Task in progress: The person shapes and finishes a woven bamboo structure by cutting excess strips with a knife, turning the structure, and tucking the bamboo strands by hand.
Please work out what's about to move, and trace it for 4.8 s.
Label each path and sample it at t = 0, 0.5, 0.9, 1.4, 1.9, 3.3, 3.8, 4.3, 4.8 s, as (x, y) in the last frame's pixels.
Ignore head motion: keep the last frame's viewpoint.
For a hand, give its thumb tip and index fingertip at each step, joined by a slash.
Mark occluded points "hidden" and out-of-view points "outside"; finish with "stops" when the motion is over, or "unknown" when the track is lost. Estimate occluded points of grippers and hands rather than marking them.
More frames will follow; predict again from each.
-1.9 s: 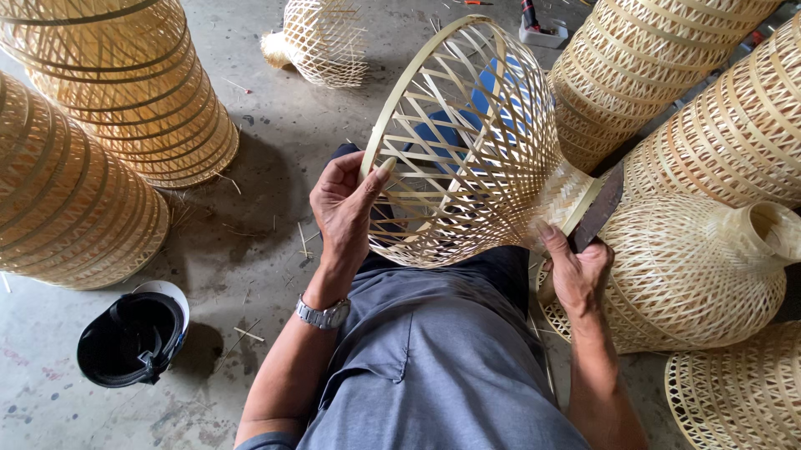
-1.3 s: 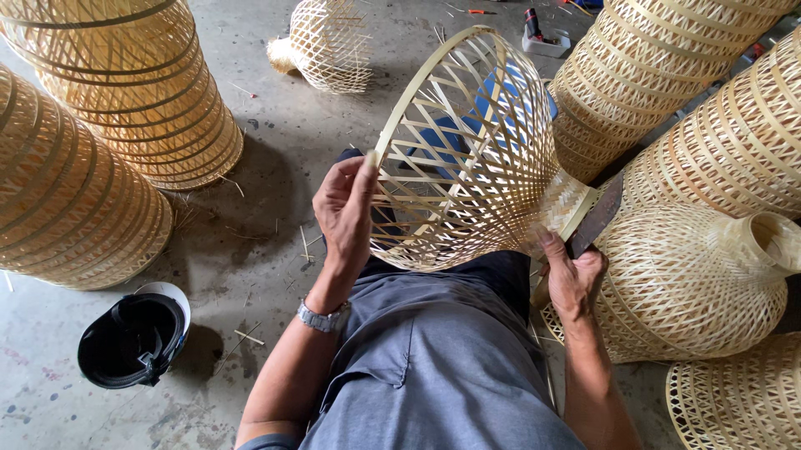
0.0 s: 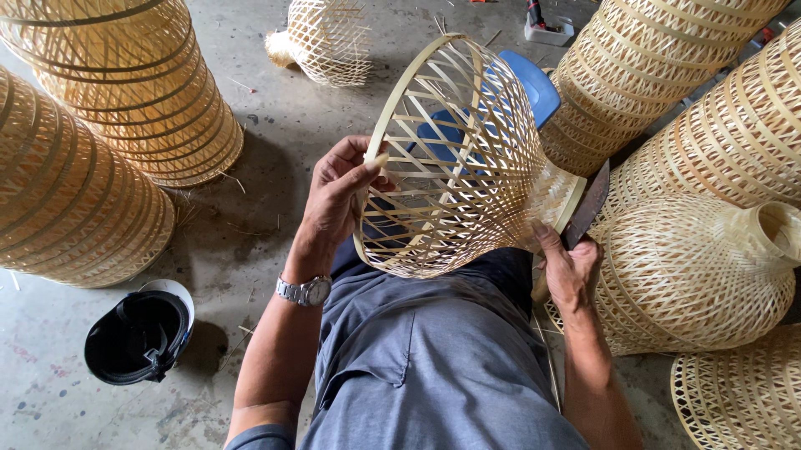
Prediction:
knife with wooden handle: (582, 219) (580, 217) (574, 215) (576, 215) (579, 217) (581, 224) (577, 225) (575, 223) (620, 223)
left hand: (377, 161)/(381, 147) (387, 168)/(384, 149) (386, 171)/(377, 151) (341, 156)/(360, 148) (356, 169)/(362, 152) (367, 165)/(376, 144) (368, 168)/(373, 149) (367, 169)/(372, 149) (371, 151)/(388, 154)
right hand: (541, 230)/(541, 252) (539, 227)/(538, 249) (535, 226)/(534, 242) (534, 226)/(537, 253) (536, 226)/(535, 237) (537, 231)/(547, 260) (533, 233)/(538, 254) (530, 234)/(544, 263) (579, 224)/(578, 219)

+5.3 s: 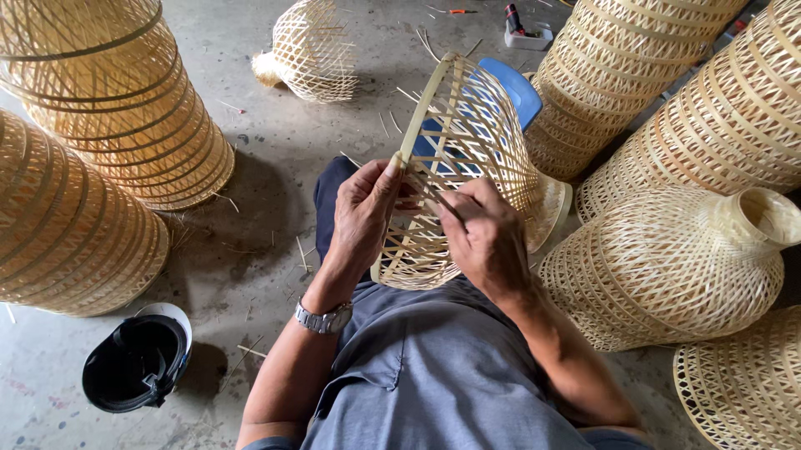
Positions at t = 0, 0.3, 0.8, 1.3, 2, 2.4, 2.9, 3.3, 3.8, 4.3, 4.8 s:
knife with wooden handle: (446, 205) (436, 191) (445, 195) (429, 195) (430, 193) (444, 195) (437, 192) (439, 188) (447, 188) (435, 187) (424, 179)
right hand: (438, 209)/(443, 201) (425, 201)/(432, 196) (427, 200)/(433, 200) (427, 200)/(428, 194) (427, 206)/(426, 197) (431, 210)/(429, 202) (425, 208)/(427, 205) (427, 208)/(428, 206) (428, 215)/(430, 218) (420, 209)/(424, 212) (416, 206)/(419, 208)

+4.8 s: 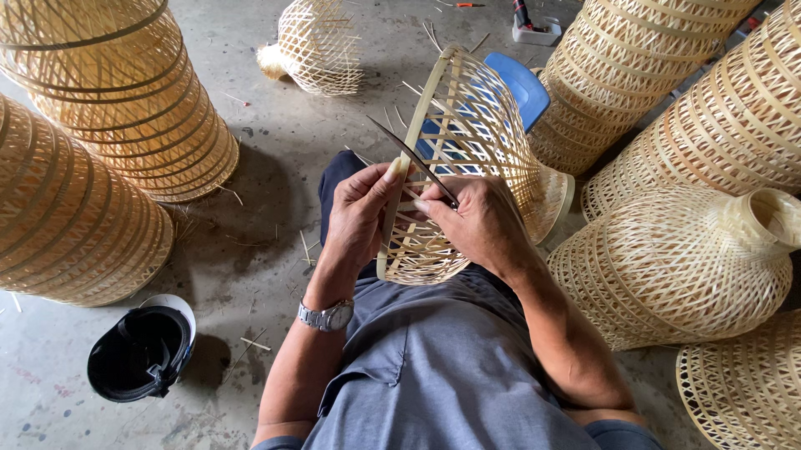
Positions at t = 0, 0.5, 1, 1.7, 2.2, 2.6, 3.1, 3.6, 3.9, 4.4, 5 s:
woven bamboo lampshade: (471, 160) (471, 160) (473, 160) (473, 160) (477, 163) (481, 164) (453, 165) (444, 166) stops
knife with wooden handle: (429, 175) (428, 175) (422, 177) (418, 175) (413, 179) (405, 180) (525, 180) (581, 201) (575, 200) (573, 200) (581, 203)
left hand: (390, 171)/(410, 171) (390, 172)/(409, 169) (390, 173)/(409, 169) (389, 191)/(396, 168) (389, 195)/(396, 170) (390, 198)/(397, 175) (377, 186)/(381, 162) (358, 182)/(364, 157) (377, 187)/(371, 172) (370, 178)/(369, 163) (366, 170)/(372, 165)
right hand: (420, 203)/(423, 204) (418, 203)/(422, 205) (418, 202)/(424, 208) (413, 203)/(420, 209) (407, 202)/(422, 209) (407, 199)/(421, 206) (495, 185)/(497, 190) (533, 212)/(537, 211) (530, 212)/(537, 218) (530, 212)/(536, 215) (532, 212)/(543, 209)

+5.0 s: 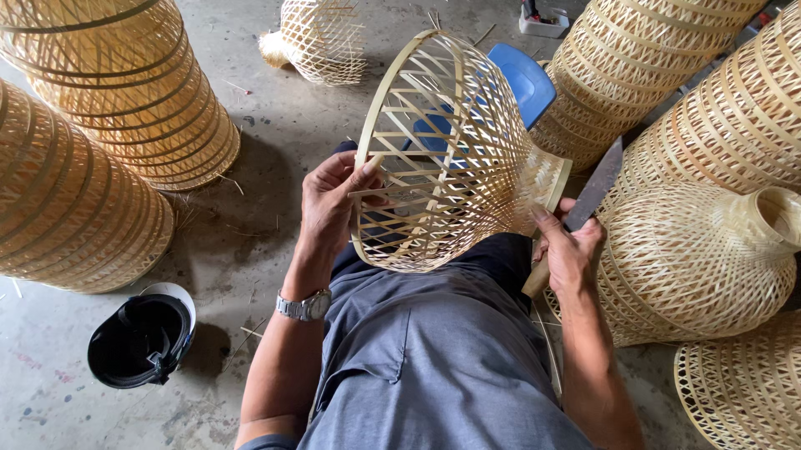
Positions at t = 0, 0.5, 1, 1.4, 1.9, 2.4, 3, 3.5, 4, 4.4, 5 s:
woven bamboo lampshade: (451, 160) (466, 153) (450, 148) (456, 163) (446, 172) (446, 178) (445, 182) (442, 181) (441, 182) (439, 182) (443, 176)
knife with wooden handle: (587, 202) (601, 218) (593, 227) (577, 169) (461, 95) (471, 113) (457, 127) (449, 127) (457, 123) (448, 130) (498, 167)
left hand: (368, 165)/(375, 160) (355, 150)/(368, 133) (369, 126)/(372, 103) (406, 102)/(414, 82) (421, 108)/(431, 100) (422, 122)/(434, 115) (422, 128)/(437, 120) (422, 130)/(437, 124) (412, 125)/(428, 116) (411, 126)/(424, 123) (404, 128)/(418, 120)
right hand: (537, 210)/(547, 208) (551, 216)/(560, 218) (561, 230)/(550, 240) (531, 177)/(532, 168) (446, 127)/(457, 117) (455, 141)/(461, 129) (465, 156)/(474, 150) (460, 161)/(466, 152) (456, 157)/(461, 149) (448, 158)/(455, 152) (470, 169)/(487, 168)

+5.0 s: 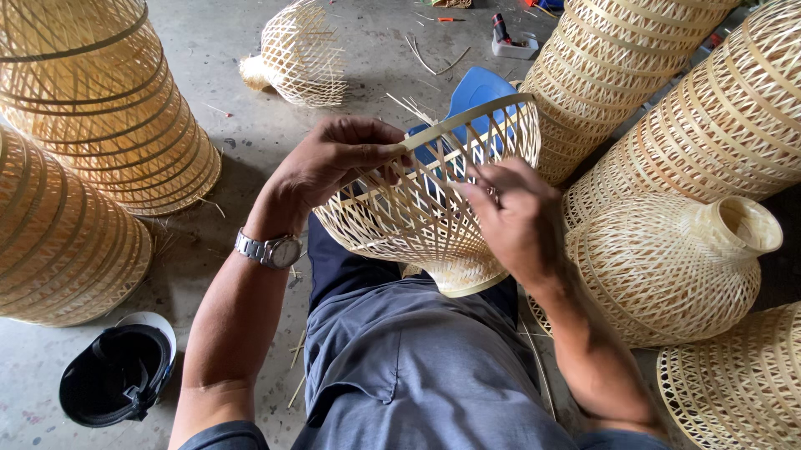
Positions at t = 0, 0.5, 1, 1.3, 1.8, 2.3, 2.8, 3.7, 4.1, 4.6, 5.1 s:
woven bamboo lampshade: (432, 195) (431, 174) (442, 162) (444, 163) (440, 174) (437, 177) stops
knife with wooden handle: (484, 185) (584, 223) (580, 224) (583, 225) (586, 230) (582, 232) stops
left hand: (393, 150)/(406, 142) (359, 145)/(363, 136) (344, 171)/(347, 152) (351, 175)/(349, 157) (349, 179)/(345, 157) (346, 196)/(345, 177) (341, 202)/(340, 183) (342, 200)/(336, 160) (361, 203)/(354, 168) (358, 204)/(353, 172) (358, 206)/(350, 165)
right hand: (458, 187)/(474, 186) (548, 234)/(549, 244) (530, 236)/(534, 248) (537, 234)/(540, 244) (538, 232)/(542, 234) (538, 239)/(543, 245) (534, 241)/(540, 239) (534, 242)/(538, 248) stops

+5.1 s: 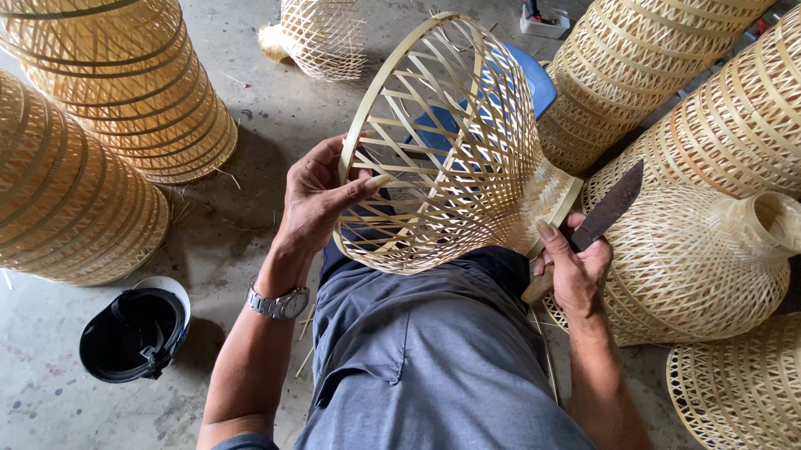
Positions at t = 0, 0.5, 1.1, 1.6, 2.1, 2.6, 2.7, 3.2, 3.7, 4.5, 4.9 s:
woven bamboo lampshade: (451, 154) (455, 154) (455, 152) (459, 153) (457, 151) (475, 142) (479, 142) (469, 154) (465, 157) (475, 145) (480, 139)
knife with wooden handle: (598, 220) (602, 222) (601, 223) (606, 228) (602, 234) (610, 228) (623, 227) (608, 234) (601, 235) stops
left hand: (371, 180)/(365, 138) (345, 159)/(356, 136) (350, 180)/(346, 162) (360, 192)/(344, 168) (352, 186)/(339, 165) (367, 194)/(355, 167) (368, 201)/(360, 161) (384, 164)/(380, 128) (373, 180)/(373, 138) (396, 172)/(368, 129) (398, 176)/(370, 159)
right hand: (547, 230)/(550, 239) (550, 227)/(555, 231) (547, 229)/(553, 228) (551, 231)/(554, 229) (548, 234)/(553, 239) (562, 231)/(568, 240) (572, 228)/(575, 235) (555, 232)/(558, 242) (548, 233)/(552, 247) (550, 236)/(561, 255) (547, 232)/(560, 262)

